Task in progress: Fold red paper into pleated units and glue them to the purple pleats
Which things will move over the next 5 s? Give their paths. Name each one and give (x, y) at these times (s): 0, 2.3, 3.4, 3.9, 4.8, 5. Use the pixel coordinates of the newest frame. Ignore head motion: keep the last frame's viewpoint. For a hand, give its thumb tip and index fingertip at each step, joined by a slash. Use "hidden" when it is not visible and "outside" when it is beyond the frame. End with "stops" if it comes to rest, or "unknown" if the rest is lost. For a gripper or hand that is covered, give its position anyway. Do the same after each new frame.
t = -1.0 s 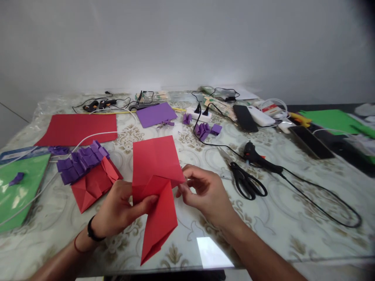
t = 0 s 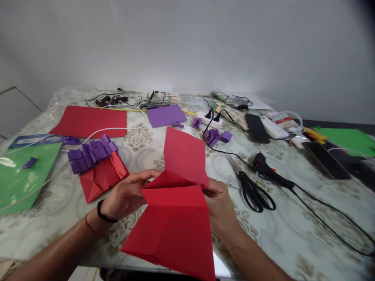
creased red paper strip: (178, 203) (191, 204) (173, 192) (166, 186) (167, 192) (159, 176)
left hand: (153, 185)/(166, 185) (163, 196)/(168, 186) unknown
right hand: (180, 189)/(182, 189) (182, 195)/(194, 199) (196, 172)/(196, 179) (178, 193)/(178, 180) (174, 194)/(176, 187) (174, 192)/(192, 154)

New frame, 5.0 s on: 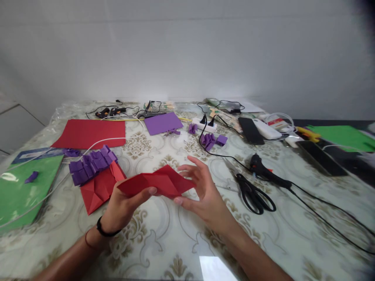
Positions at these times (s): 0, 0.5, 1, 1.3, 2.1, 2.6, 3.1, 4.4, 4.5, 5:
creased red paper strip: (157, 183) (164, 179) (167, 182) (167, 189) (167, 187) (175, 215) (193, 228) (169, 233) (167, 233) (163, 236)
left hand: (154, 187)/(158, 189) (156, 183)/(157, 186) (127, 162)/(148, 187) (154, 191)/(151, 178) (151, 193)/(153, 181) (145, 207)/(156, 210) (153, 211)/(158, 216) (167, 253)/(168, 230) (167, 252)/(168, 229) (166, 250)/(167, 237)
right hand: (172, 198)/(187, 160) (174, 188)/(175, 181) (182, 184)/(178, 168) (192, 176)/(180, 174) (199, 171)/(197, 172) (205, 214)/(207, 221) (233, 241)/(234, 245) (208, 265)/(184, 239) outside/(188, 231) (186, 259)/(180, 234)

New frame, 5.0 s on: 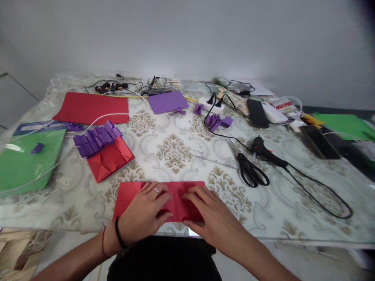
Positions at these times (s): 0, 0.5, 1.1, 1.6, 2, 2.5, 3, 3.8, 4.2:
creased red paper strip: (167, 201) (168, 202) (166, 194) (161, 195) (160, 196) (165, 196) (168, 205) (172, 202) (174, 208)
left hand: (169, 212)/(171, 202) (173, 218)/(176, 203) (168, 196)/(169, 192) (165, 189)/(171, 190) (170, 211)/(169, 201) (173, 223)/(176, 198) (173, 218)/(175, 197) (178, 201)/(175, 189) (176, 214)/(173, 190)
right hand: (187, 219)/(182, 200) (191, 222)/(183, 196) (193, 187)/(192, 196) (187, 187)/(186, 199) (184, 214)/(202, 171) (182, 201)/(183, 178) (179, 194)/(181, 172) (184, 185)/(181, 166) (182, 185)/(179, 167)

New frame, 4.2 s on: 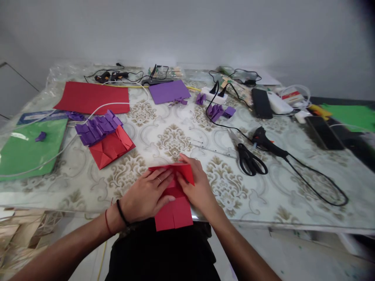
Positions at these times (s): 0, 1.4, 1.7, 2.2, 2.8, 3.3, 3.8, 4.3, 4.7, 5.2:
creased red paper strip: (172, 193) (170, 183) (171, 182) (170, 181) (171, 180) (172, 182) (168, 181) stops
left hand: (174, 198)/(172, 178) (166, 158)/(169, 157) (163, 154)/(167, 151) (161, 149)/(164, 147) (151, 160)/(154, 168) (157, 164)/(153, 173) (158, 150)/(153, 150) (153, 157)/(149, 148) (150, 162)/(150, 167) (150, 163)/(152, 168)
right hand: (181, 172)/(178, 155) (172, 184)/(168, 172) (173, 187)/(167, 172) (174, 187)/(167, 174) (173, 187)/(168, 174) (172, 187)/(164, 171) (169, 186)/(164, 170) (167, 185)/(164, 168) stops

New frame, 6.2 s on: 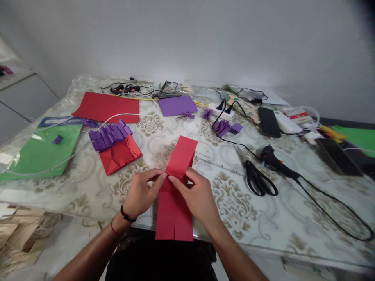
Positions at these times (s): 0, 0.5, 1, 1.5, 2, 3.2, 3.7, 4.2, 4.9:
creased red paper strip: (175, 190) (172, 192) (173, 188) (173, 190) (175, 193) (183, 196) (182, 199) (182, 202) (180, 202)
left hand: (165, 174)/(170, 178) (163, 175)/(166, 173) (154, 166)/(163, 168) (167, 186)/(166, 158) (162, 176)/(169, 168) (160, 186)/(179, 174) (158, 188)/(179, 176) (144, 194)/(175, 181) (154, 188)/(168, 183)
right hand: (170, 174)/(171, 177) (168, 174)/(167, 175) (163, 190)/(160, 181) (156, 197)/(160, 177) (168, 199)/(172, 183) (228, 204)/(224, 180) (205, 199)/(190, 182) (213, 206)/(189, 189) (199, 198)/(189, 190)

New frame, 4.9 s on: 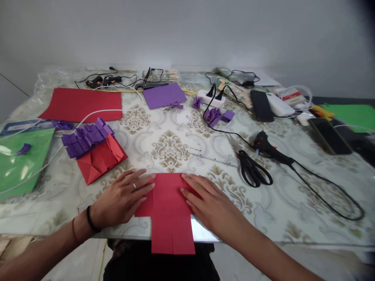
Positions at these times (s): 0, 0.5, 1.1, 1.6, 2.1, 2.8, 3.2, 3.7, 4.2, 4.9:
creased red paper strip: (171, 206) (171, 206) (176, 196) (175, 199) (174, 193) (162, 186) (163, 193) (163, 193) (163, 194) (167, 197)
left hand: (141, 195)/(156, 187) (154, 182)/(155, 176) (154, 169)/(152, 176) (145, 171)/(142, 179) (149, 170)/(146, 177) (148, 161)/(151, 156) (153, 179)/(164, 175) (160, 193)/(170, 173) (159, 193)/(174, 182) (161, 193)/(172, 183)
right hand: (191, 198)/(180, 191) (182, 185)/(177, 182) (184, 168)/(187, 176) (192, 171)/(188, 177) (196, 161)/(195, 172) (176, 161)/(174, 159) (172, 179)/(164, 168) (165, 196)/(166, 168) (174, 205)/(173, 176) (174, 198)/(175, 190)

